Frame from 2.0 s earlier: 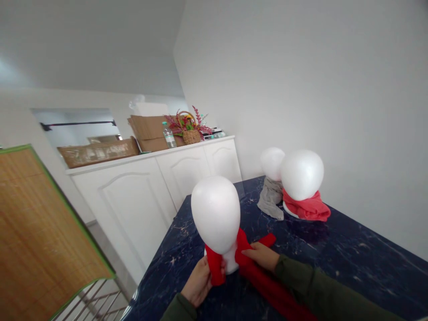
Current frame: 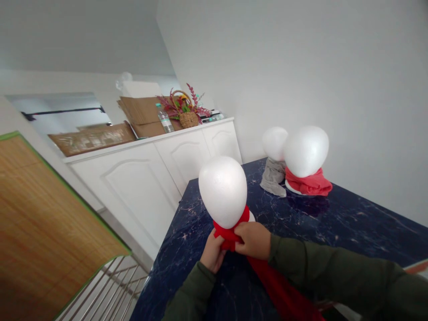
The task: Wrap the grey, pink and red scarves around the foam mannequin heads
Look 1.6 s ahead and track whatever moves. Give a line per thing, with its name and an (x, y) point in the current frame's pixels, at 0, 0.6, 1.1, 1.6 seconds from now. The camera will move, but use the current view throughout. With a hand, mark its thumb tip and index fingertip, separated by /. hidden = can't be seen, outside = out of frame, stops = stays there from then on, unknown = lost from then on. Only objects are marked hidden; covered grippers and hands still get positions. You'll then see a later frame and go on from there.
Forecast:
white foam mannequin head: (224, 198) (224, 198) (231, 201) (359, 172)
red scarf: (231, 240) (235, 249) (254, 259) (353, 242)
left hand: (230, 234)/(230, 222) (212, 227)/(211, 225) (232, 235)/(234, 228) (234, 237)/(234, 227)
right hand: (238, 242)/(241, 242) (255, 223)/(254, 214) (274, 215)/(271, 203) (402, 211)/(384, 206)

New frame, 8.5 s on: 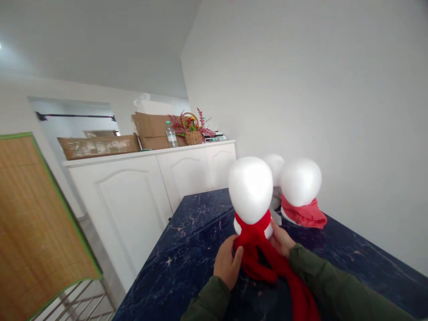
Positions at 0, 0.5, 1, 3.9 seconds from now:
white foam mannequin head: (251, 196) (234, 196) (243, 198) (243, 198)
red scarf: (257, 252) (249, 252) (235, 248) (233, 242)
left hand: (239, 247)/(236, 238) (230, 231)/(227, 224) (208, 227)/(213, 230) (195, 256)/(197, 249)
right hand: (268, 221)/(260, 220) (252, 218)/(247, 219) (260, 214)/(261, 211) outside/(236, 308)

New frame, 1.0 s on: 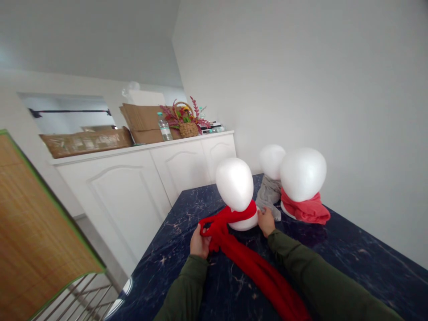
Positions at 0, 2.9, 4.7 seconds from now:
red scarf: (231, 245) (227, 241) (196, 250)
left hand: (202, 225)/(207, 227) (188, 254)/(191, 247) (197, 213)/(197, 209)
right hand: (257, 210)/(259, 206) outside/(227, 316) (222, 296)/(216, 276)

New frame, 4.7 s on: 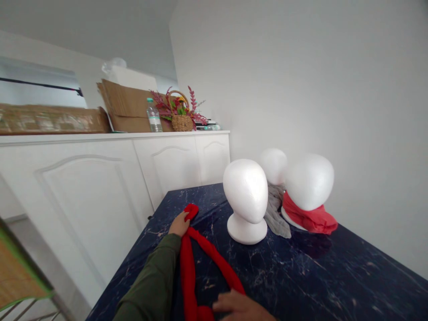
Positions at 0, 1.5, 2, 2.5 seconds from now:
white foam mannequin head: (246, 200) (189, 187) (155, 197) (159, 196)
red scarf: (189, 266) (207, 266) stops
left hand: (189, 218)/(189, 213) (198, 211)/(181, 201) (170, 215)/(146, 216) (175, 220)/(159, 219)
right hand: outside/(218, 302) (252, 239)/(249, 224) (250, 242)/(245, 229) (249, 242)/(243, 231)

